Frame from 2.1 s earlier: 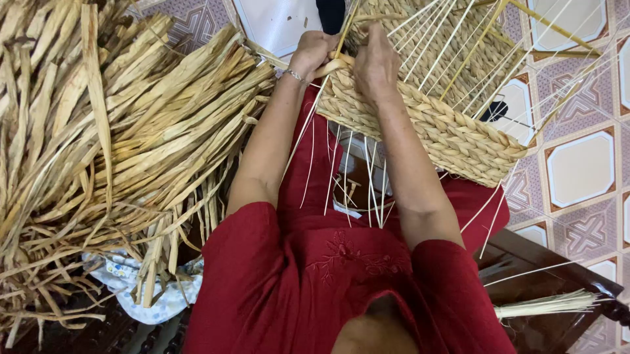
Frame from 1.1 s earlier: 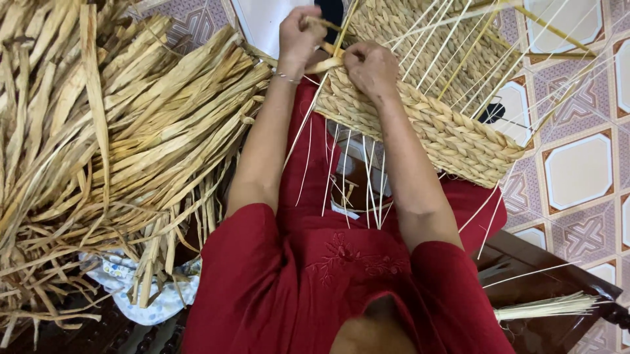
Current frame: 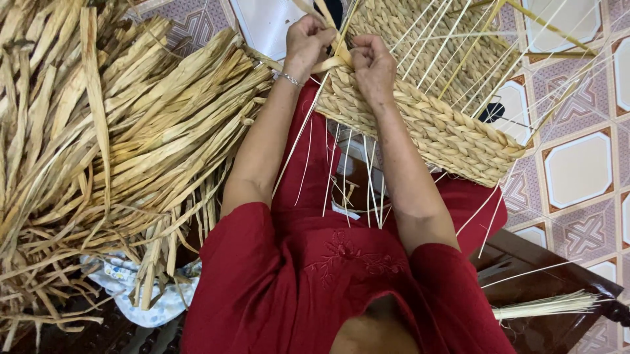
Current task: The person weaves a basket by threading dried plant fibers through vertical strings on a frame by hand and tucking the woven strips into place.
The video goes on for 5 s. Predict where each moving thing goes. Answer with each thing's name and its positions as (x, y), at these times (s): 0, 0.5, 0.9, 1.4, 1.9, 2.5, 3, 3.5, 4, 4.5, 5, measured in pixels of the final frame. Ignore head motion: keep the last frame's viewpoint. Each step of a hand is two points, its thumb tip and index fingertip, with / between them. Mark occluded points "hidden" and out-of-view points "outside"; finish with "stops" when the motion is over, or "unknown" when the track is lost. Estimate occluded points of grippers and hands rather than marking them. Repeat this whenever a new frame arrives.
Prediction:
woven basket on frame: (433, 93) (434, 88) (434, 91) (452, 103) (439, 104) (442, 102) stops
dried plant fiber strip: (330, 63) (324, 60) (325, 58) (344, 67) (350, 62) (357, 56) (341, 36) (341, 36) (344, 27) (339, 24) (356, 32)
dried plant fiber strip: (320, 12) (313, 10) (307, 11) (369, 32) (411, 36) (422, 33) (431, 28) (434, 31) (382, 28) (376, 20) hidden
left hand: (333, 30)/(329, 30) (325, 27)/(322, 26) (320, 29)/(315, 28) (356, 45)/(355, 27) (346, 55)/(339, 56) (359, 43)/(343, 29) (349, 54)/(331, 65) (336, 58)/(338, 59) (352, 44)/(347, 46) (346, 33)/(341, 39) (349, 47)/(358, 43)
right hand: (356, 53)/(355, 40) (361, 47)/(360, 35) (357, 48)/(356, 34) (353, 55)/(359, 42) (365, 49)/(364, 43) (370, 51)/(366, 50) (369, 50)/(367, 46) (371, 53)/(368, 48) (362, 44)/(369, 46) (367, 29)/(378, 38) (387, 33)/(383, 29)

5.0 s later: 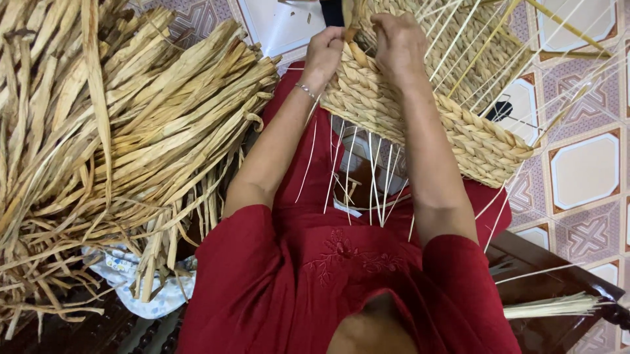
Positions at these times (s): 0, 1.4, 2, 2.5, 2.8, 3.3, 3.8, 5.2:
woven basket on frame: (433, 90) (434, 88) (446, 94) (446, 91) (441, 92) (444, 94) (442, 95) (429, 96)
dried plant fiber strip: (348, 25) (392, 79) (390, 103) (392, 111) (388, 103) (384, 111) (397, 124) (451, 80)
dried plant fiber strip: hidden (323, 10) (391, 18) (387, 34) (385, 43) (382, 58) (387, 69) (394, 104)
left hand: (341, 39)/(350, 36) (351, 36)/(348, 24) (370, 39)/(369, 22) (371, 55)/(374, 51) (373, 43)/(368, 37) (365, 53)/(359, 50) (373, 56)/(382, 40) (377, 63)/(390, 58)
right hand: (377, 24)/(373, 20) (415, 110)/(435, 133) (396, 43)/(393, 40) (374, 42)/(377, 41) (391, 49)/(384, 19) (396, 58)/(404, 64) (381, 93)/(392, 86) (462, 85)/(465, 87)

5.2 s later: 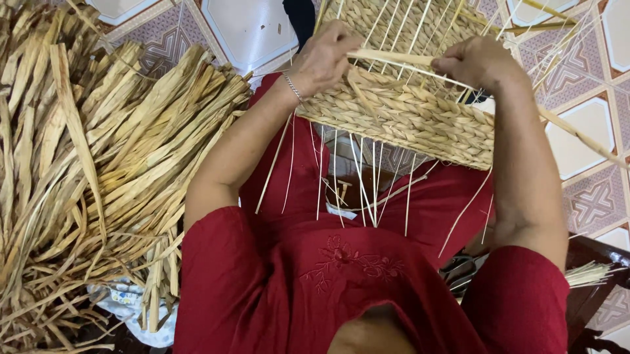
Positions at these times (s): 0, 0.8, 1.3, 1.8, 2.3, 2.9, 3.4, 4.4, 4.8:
woven basket on frame: (404, 81) (410, 78) (409, 81) (409, 77) (407, 77) (406, 75) (404, 74) (379, 74) (393, 81)
dried plant fiber strip: (423, 61) (457, 73) (382, 82) (444, 99) (380, 101) (378, 91) (377, 90) (365, 85) (354, 79)
dried plant fiber strip: (362, 93) (362, 93) (362, 93) (373, 91) (366, 46) (363, 53) hidden hidden hidden
left hand: (346, 56)/(358, 48) (348, 39)/(350, 37) (348, 27)/(340, 28) (358, 40)/(361, 39) (354, 80)/(346, 64) (352, 58)/(349, 55) (348, 31)/(360, 8) (180, 81)/(181, 81) (200, 65)/(198, 68)
right hand: (435, 64)/(439, 65) (382, 60)/(396, 63) (388, 81)/(393, 103) (364, 76)/(375, 71) (394, 26)/(392, 32) (368, 49)/(383, 45) (385, 70)/(387, 73) (399, 76)/(401, 65) (361, 75)/(362, 74)

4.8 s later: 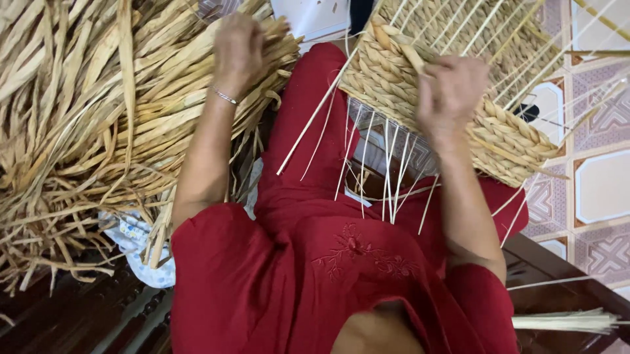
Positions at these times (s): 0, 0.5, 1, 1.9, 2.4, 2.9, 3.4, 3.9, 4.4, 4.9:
woven basket on frame: (453, 84) (455, 80) (460, 83) (468, 82) (467, 78) (463, 75) stops
dried plant fiber strip: (423, 71) (513, 115) (513, 115) (467, 62) (545, 42) (514, 27) (615, 59) (510, 62) (578, 106) (603, 111)
dried plant fiber strip: (222, 64) (377, 73) (428, 84) (515, 104) (523, 118) (463, 100) (460, 91) (444, 97) (441, 76) (535, 66)
left hand: (257, 31)/(255, 32) (366, 51)/(364, 57) (422, 33)/(422, 21) (415, 34)/(410, 29) (416, 41)/(425, 33) (421, 74)/(417, 59) (421, 45)/(417, 47) (429, 16)/(426, 18) (426, 29)/(432, 27) (425, 77)/(438, 62)
right hand: (421, 71)/(423, 70) (441, 56)/(422, 55) outside (422, 49)/(436, 50) (445, 72)/(456, 70) (472, 37)/(484, 36) (451, 50)/(465, 58) (452, 70)/(454, 86) (441, 83)/(448, 75) (475, 48)/(469, 53)

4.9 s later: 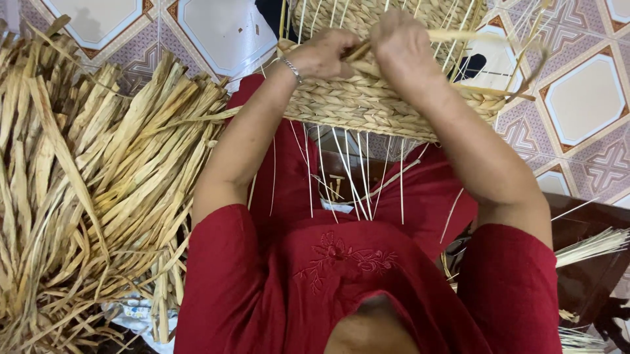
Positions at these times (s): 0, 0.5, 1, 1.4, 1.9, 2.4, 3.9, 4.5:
dried plant fiber strip: (472, 89) (405, 98) (406, 102) (405, 93) (361, 75) (444, 95) hidden hidden
dried plant fiber strip: (448, 35) (370, 57) (371, 54) (406, 53) (447, 68) (455, 90) hidden hidden
left hand: (354, 78)/(361, 60) (362, 63)/(355, 51) (355, 69)/(354, 40) (328, 14)/(328, 22) (344, 55)/(341, 48) (343, 42)/outside (362, 45)/(358, 41) (367, 46)/(371, 52)
right hand: (387, 38)/(384, 44) (378, 54)/(377, 55) (381, 50)/(379, 45) (425, 74)/(443, 75) (359, 48)/(366, 41) (378, 67)/(390, 65) (387, 63)/(400, 60) (387, 77)/(392, 82)

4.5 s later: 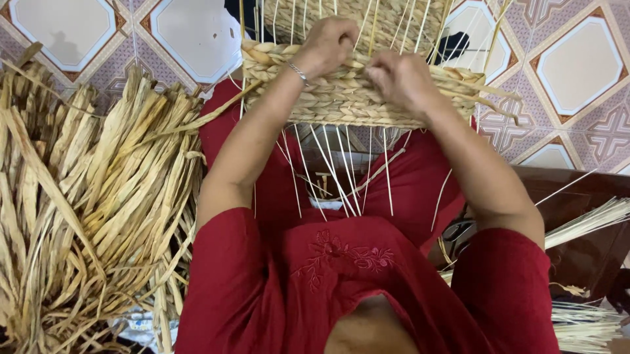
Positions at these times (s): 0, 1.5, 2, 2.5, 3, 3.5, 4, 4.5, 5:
left hand: (344, 42)/(348, 47) (347, 30)/(345, 33) (351, 52)/(350, 51) (349, 45)/(347, 21) (358, 62)/(360, 61) (353, 35)/(353, 19) (355, 45)/(358, 50) (368, 41)/(359, 55) (307, 65)/(307, 51)
right hand: (365, 70)/(371, 75) (376, 55)/(384, 57) (374, 51)/(385, 54) (396, 64)/(415, 73) (402, 84)/(410, 85) (387, 29)/(388, 16) (379, 24)/(380, 15) (397, 50)/(390, 47) (459, 57)/(444, 60)

